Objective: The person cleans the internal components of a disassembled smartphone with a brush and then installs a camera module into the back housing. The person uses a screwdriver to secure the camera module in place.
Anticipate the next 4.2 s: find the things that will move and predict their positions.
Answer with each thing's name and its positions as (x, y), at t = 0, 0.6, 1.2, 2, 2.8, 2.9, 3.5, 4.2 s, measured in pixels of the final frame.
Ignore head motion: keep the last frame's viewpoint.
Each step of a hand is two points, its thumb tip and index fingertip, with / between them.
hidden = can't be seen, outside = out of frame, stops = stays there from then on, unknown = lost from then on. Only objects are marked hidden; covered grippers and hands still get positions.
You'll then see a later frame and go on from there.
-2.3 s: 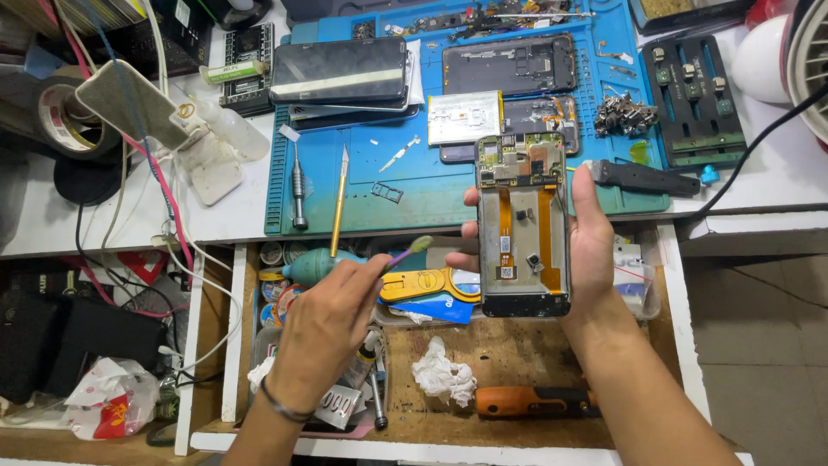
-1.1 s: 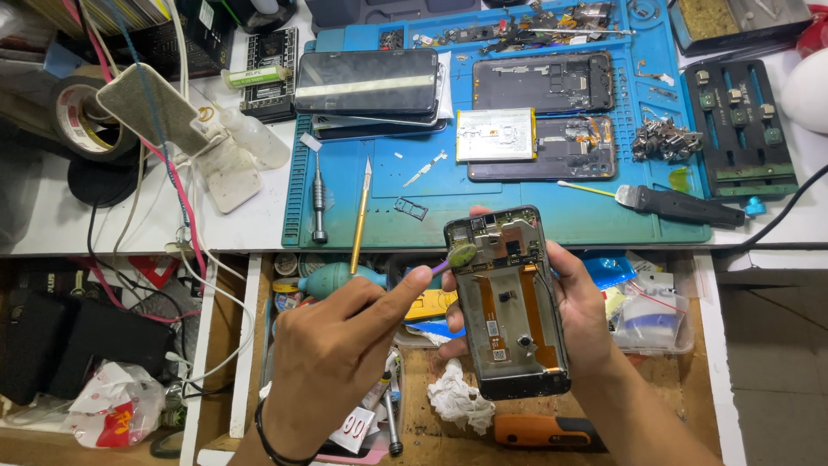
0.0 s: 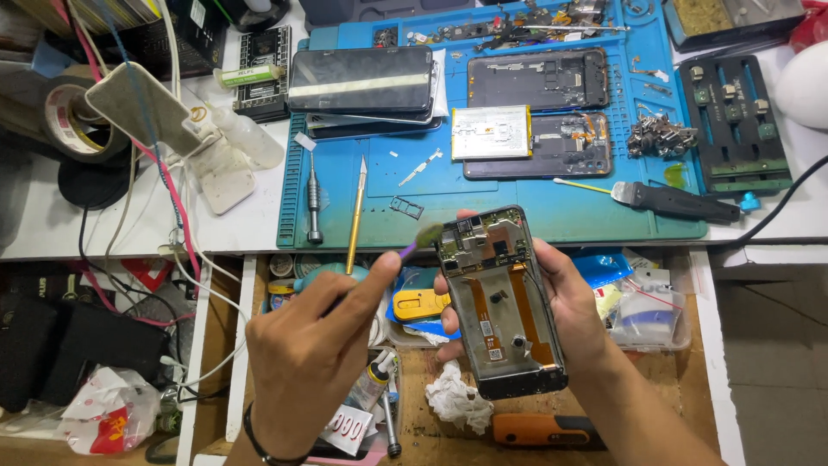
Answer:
opened smartphone with exposed circuit board: (501, 303) (504, 296) (487, 290) (487, 292) (490, 300) (487, 294) (491, 290) (501, 289)
purple and green toothbrush: (370, 278) (356, 277) (387, 279) (388, 274) (393, 277) (401, 282) (373, 264) (386, 271)
small black camera module: (498, 296) (504, 285) (486, 283) (487, 286) (488, 295) (487, 289) (491, 285) (504, 287)
left hand: (369, 287)/(388, 256) (354, 294)/(360, 256) (369, 311)/(406, 254) (362, 291)/(410, 243) (367, 297)/(412, 248) (374, 303)/(422, 255) (371, 276)/(385, 241) (396, 277)/(390, 232)
right hand: (531, 240)/(461, 216) (536, 223)/(463, 204) (515, 233)/(442, 255) (516, 238)/(450, 246) (519, 247)/(449, 271) (516, 243)/(448, 263) (518, 237)/(461, 233) (532, 232)/(474, 220)

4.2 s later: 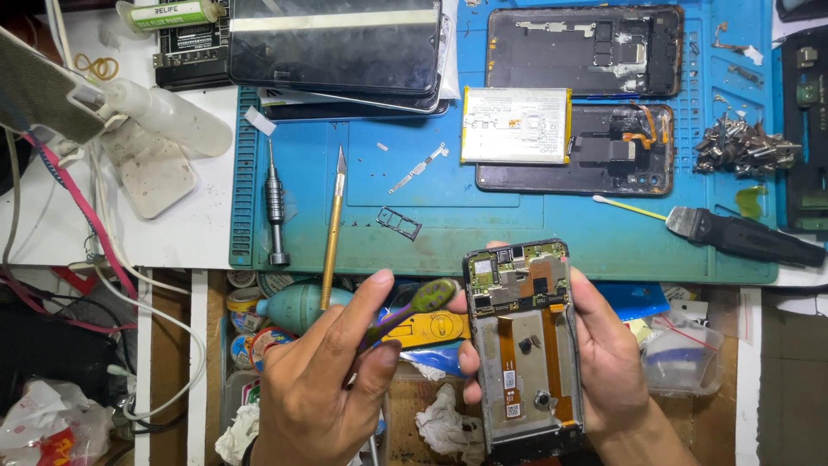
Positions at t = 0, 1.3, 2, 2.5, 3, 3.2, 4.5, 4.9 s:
opened smartphone with exposed circuit board: (523, 347) (609, 283) (556, 286) (542, 293) (539, 303) (537, 305) (532, 331) (533, 333)
purple and green toothbrush: (373, 335) (390, 403) (441, 430) stops
small black camera module: (528, 344) (619, 275) (560, 277) (543, 285) (556, 312) (548, 312) (497, 256) (497, 256)
left hand: (388, 351)/(378, 281) (403, 415)/(406, 387) (536, 339)/(578, 342) (551, 342)/(551, 357) (551, 319)/(549, 310) (545, 320)/(542, 311) (490, 259)/(485, 252) (490, 264)/(485, 251)
right hand: (569, 272)/(491, 247) (708, 222)/(590, 188) (647, 221)/(532, 194) (625, 228)/(501, 209) (605, 233)/(504, 213) (607, 231)/(499, 218) (579, 263)/(472, 251) (577, 264)/(474, 255)

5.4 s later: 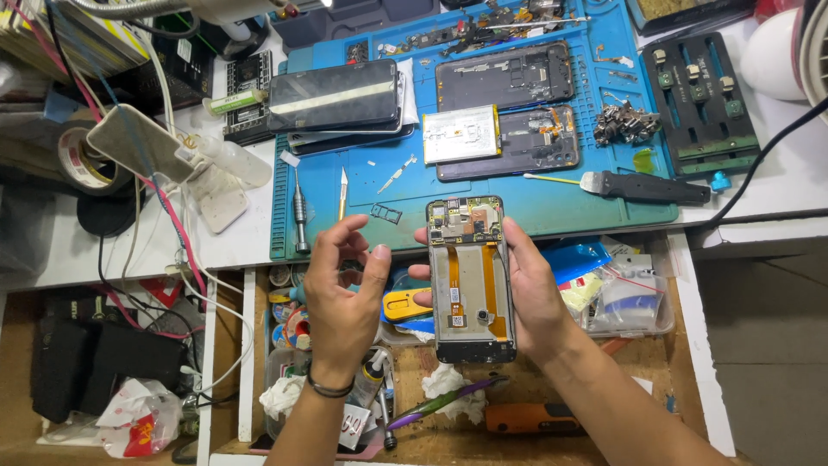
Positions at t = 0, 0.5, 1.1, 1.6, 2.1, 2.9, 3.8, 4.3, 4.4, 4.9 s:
opened smartphone with exposed circuit board: (471, 280) (462, 287) (459, 301) (464, 304) stops
small black camera module: (436, 233) (435, 239) (441, 257) (453, 264) stops
left hand: (382, 249)/(367, 221) (424, 255)/(433, 217) (429, 278)/(439, 228) (436, 280)/(450, 233) (440, 283)/(449, 236) stops
right hand: (504, 214)/(426, 223) (501, 231)/(445, 228) (473, 254)/(468, 216) (468, 264)/(468, 246) (472, 259)/(469, 249) stops

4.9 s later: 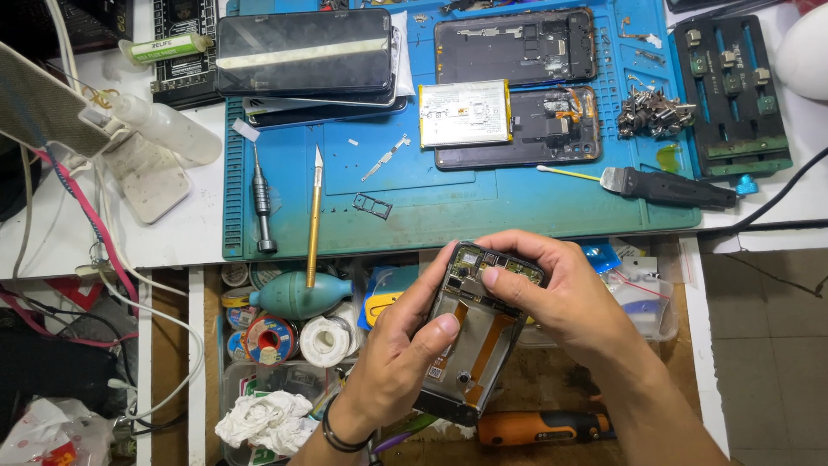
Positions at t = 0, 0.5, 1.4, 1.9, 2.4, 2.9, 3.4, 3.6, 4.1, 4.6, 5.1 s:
opened smartphone with exposed circuit board: (476, 334) (476, 331) (469, 333) (466, 339) (470, 348) (471, 353) (471, 353) (474, 350) (474, 348) (474, 347) (474, 329)
left hand: (452, 319)/(453, 244) (457, 319)/(456, 243) (447, 295)/(442, 276) (447, 287)/(445, 279) (449, 287)/(446, 276) (447, 295)/(447, 280) (451, 295)/(451, 283) (456, 291)/(459, 276) (455, 289)/(458, 275) (461, 291)/(463, 281) (461, 284)/(463, 274)
right hand: (484, 273)/(471, 257) (480, 268)/(472, 258) (472, 269)/(466, 255) (463, 274)/(456, 264) (464, 280)/(452, 265) (468, 280)/(448, 267) (470, 276)/(449, 266) (478, 264)/(456, 265) (496, 236)/(461, 257) (497, 231)/(467, 252) (529, 216)/(493, 240)

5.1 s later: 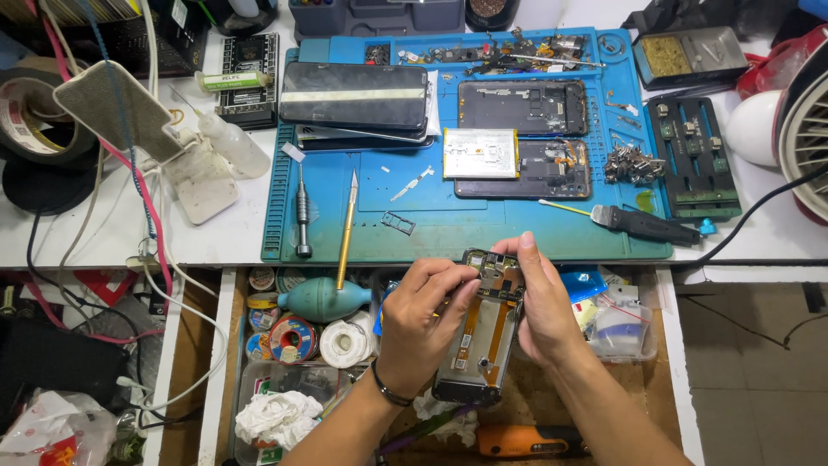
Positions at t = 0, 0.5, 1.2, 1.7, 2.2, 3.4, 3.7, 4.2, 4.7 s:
opened smartphone with exposed circuit board: (479, 326) (483, 320) (487, 323) (486, 323) (487, 324) (479, 327) (477, 326) (491, 319) (498, 318)
left hand: (472, 281)/(474, 273) (467, 274)/(467, 261) (468, 280)/(466, 271) (465, 280)/(463, 270) (466, 282)/(464, 273) (461, 288)/(460, 275) (459, 290)/(458, 275) (473, 279)/(471, 266) (475, 272)/(480, 274)
right hand: (528, 235)/(495, 255) (492, 270)/(496, 246) (475, 282)/(489, 258) (472, 284)/(488, 261) (472, 284)/(488, 266) (466, 277)/(484, 265) (466, 280)/(484, 264) (481, 276)/(495, 260) (479, 281)/(494, 263)

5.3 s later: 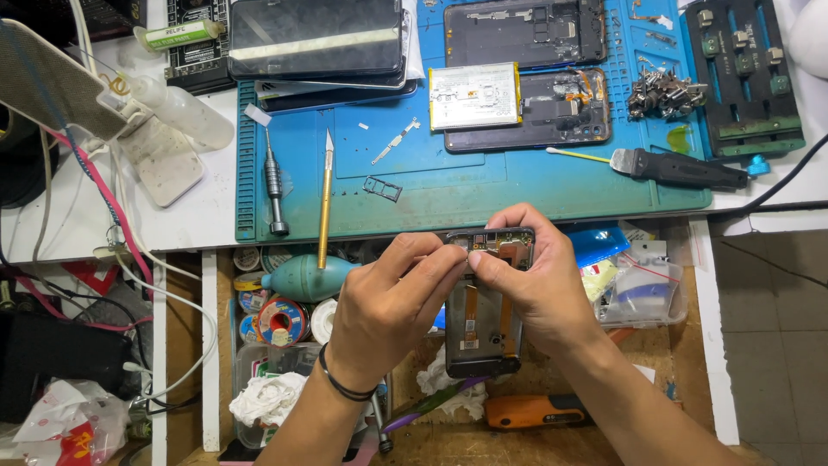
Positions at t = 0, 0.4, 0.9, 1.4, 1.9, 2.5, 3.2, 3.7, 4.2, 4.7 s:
opened smartphone with exposed circuit board: (486, 303) (484, 304) (488, 305) (488, 308) (495, 284) (487, 291) (485, 294) (481, 303) (473, 314) (475, 317)
small black camera module: hidden hidden hidden hidden (477, 237) (475, 244) (473, 249) (465, 258) hidden hidden
left hand: (458, 251)/(464, 256) (453, 250)/(461, 252) (457, 255)/(465, 254) (457, 255)/(465, 254) (472, 281)/(475, 255) (469, 287)/(480, 257) (464, 290)/(476, 254) (447, 272)/(454, 246) (450, 267)/(448, 259) (450, 266)/(448, 262)
right hand: (469, 257)/(487, 237) (471, 256)/(484, 234) (468, 262)/(486, 236) (472, 258)/(491, 235) (499, 229)/(517, 207) (494, 240)/(497, 214) (489, 239)/(495, 216) (491, 246)/(486, 224) (472, 264)/(469, 242) (473, 264)/(468, 244)

